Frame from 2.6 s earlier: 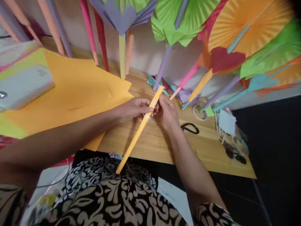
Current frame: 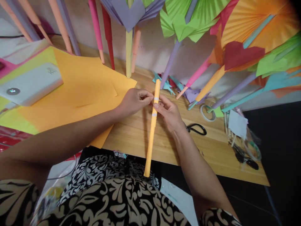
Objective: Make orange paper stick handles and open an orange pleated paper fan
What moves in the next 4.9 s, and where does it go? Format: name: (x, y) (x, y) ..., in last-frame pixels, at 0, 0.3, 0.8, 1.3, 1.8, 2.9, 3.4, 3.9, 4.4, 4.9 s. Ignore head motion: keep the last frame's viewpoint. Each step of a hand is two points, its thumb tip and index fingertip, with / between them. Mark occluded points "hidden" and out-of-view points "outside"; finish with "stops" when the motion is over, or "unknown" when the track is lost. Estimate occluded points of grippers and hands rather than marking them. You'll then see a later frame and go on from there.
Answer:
orange rolled paper stick: (152, 128) (154, 128) (159, 125) (159, 125) (159, 125) (152, 134) (152, 134) (154, 130) stops
left hand: (152, 98)/(153, 102) (152, 98)/(151, 104) (153, 95)/(156, 99) (155, 100)/(152, 101) (154, 99)/(152, 102) (152, 105)/(151, 106) (153, 104)/(152, 104) (154, 98)/(152, 95) (157, 105)/(157, 97) (160, 105)/(158, 89)
right hand: (153, 104)/(150, 95) (154, 104)/(150, 95) (158, 103)/(152, 94) (156, 102)/(153, 95) (156, 103)/(152, 95) (157, 103)/(155, 104) (157, 103)/(154, 105) (160, 99)/(158, 100) (161, 99)/(159, 100) (157, 99)/(155, 89)

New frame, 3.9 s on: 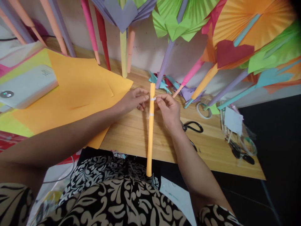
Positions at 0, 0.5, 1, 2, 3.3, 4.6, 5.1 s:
orange rolled paper stick: (151, 129) (149, 128) (150, 127) (137, 120) (144, 111) (153, 106) (155, 100)
left hand: (151, 97)/(148, 94) (153, 104)/(153, 96) (156, 104)/(154, 88) (154, 102)/(153, 103) (151, 86)/(148, 93) (146, 83)/(142, 91) (150, 90)/(147, 94)
right hand: (157, 98)/(154, 100) (157, 98)/(155, 99) (153, 98)/(151, 88) (156, 99)/(156, 90) (159, 97)/(158, 98) (156, 95)/(146, 99) (152, 100)/(152, 91)

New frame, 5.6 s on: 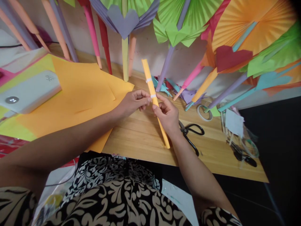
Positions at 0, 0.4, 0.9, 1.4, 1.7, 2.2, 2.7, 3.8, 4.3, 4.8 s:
orange rolled paper stick: (156, 104) (155, 104) (155, 106) (156, 107) (156, 107) (161, 107) (154, 105) (156, 106) (155, 105) (152, 107)
left hand: (153, 100)/(149, 100) (150, 100)/(148, 100) (151, 100)/(149, 101) (151, 101)/(149, 101) (151, 101)/(149, 101) (151, 93)/(150, 98) (152, 93)/(149, 99) (153, 101)/(155, 97) (154, 101)/(152, 98) (153, 99)/(151, 97)
right hand: (152, 106)/(153, 95) (152, 106)/(152, 95) (153, 104)/(150, 96) (154, 105)/(150, 98) (153, 105)/(149, 99) (160, 101)/(154, 100) (151, 105)/(151, 102) (155, 104)/(156, 99) (156, 104)/(155, 101) (156, 99)/(152, 98)

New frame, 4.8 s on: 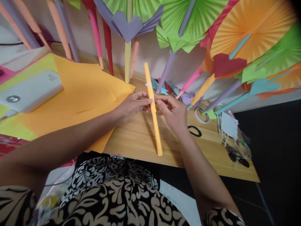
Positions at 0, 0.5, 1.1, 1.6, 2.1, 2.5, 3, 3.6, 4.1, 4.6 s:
right hand: (157, 101)/(153, 100) (155, 103)/(155, 104) (155, 103)/(154, 104) (157, 103)/(155, 103) (157, 104)/(155, 106) (157, 104)/(157, 107) (158, 103)/(155, 105) (159, 104)/(157, 106) (159, 104)/(156, 107) (160, 104)/(159, 105)

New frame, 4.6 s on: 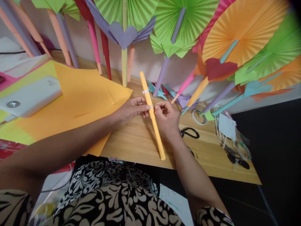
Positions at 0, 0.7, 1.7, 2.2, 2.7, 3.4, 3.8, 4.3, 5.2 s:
orange rolled paper stick: (152, 116) (151, 114) (151, 109) (152, 104) (153, 104) (153, 95) (150, 96) (158, 97) (161, 98)
white tape backing strip: hidden hidden (152, 103) (149, 100) (150, 101) (149, 98) (148, 97) (151, 100) (153, 122)
left hand: (152, 108)/(150, 106) (152, 107)/(147, 105) (151, 105)/(149, 102) (150, 101)/(152, 101) (150, 102)/(151, 100) (146, 92)/(145, 103) (147, 98)/(144, 101) (149, 101)/(145, 105) (153, 112)/(147, 119)
right hand: (156, 106)/(155, 108) (154, 108)/(151, 110) (162, 99)/(154, 103) (152, 105)/(151, 110) (154, 106)/(153, 111) (156, 105)/(157, 104) (153, 105)/(154, 103) (160, 105)/(158, 99) (160, 102)/(159, 98)

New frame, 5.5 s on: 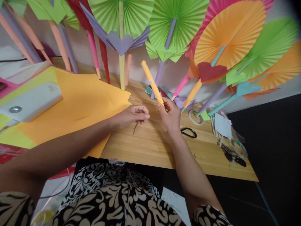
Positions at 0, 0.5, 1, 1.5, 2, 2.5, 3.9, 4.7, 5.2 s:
orange rolled paper stick: (159, 98) (159, 96) (154, 99) (157, 101) (153, 96) (146, 104) (143, 96) (141, 105) (146, 108)
white tape backing strip: (136, 126) (130, 139) (125, 157) (125, 157) (125, 157) (125, 157) hidden hidden hidden
left hand: (151, 118)/(146, 118) (150, 132)/(151, 130) (149, 106)/(147, 112) (154, 145)/(150, 147) (148, 106)/(144, 112) (148, 107)/(144, 108) (144, 98)/(143, 100) (142, 100)/(145, 108) (147, 104)/(147, 117)
right hand: (158, 104)/(157, 99) (157, 103)/(156, 101) (156, 103)/(151, 103) (156, 103)/(156, 93) (152, 106)/(158, 90) (147, 107)/(148, 96) (156, 98)/(150, 98) (145, 102)/(140, 102) (147, 101)/(143, 105)

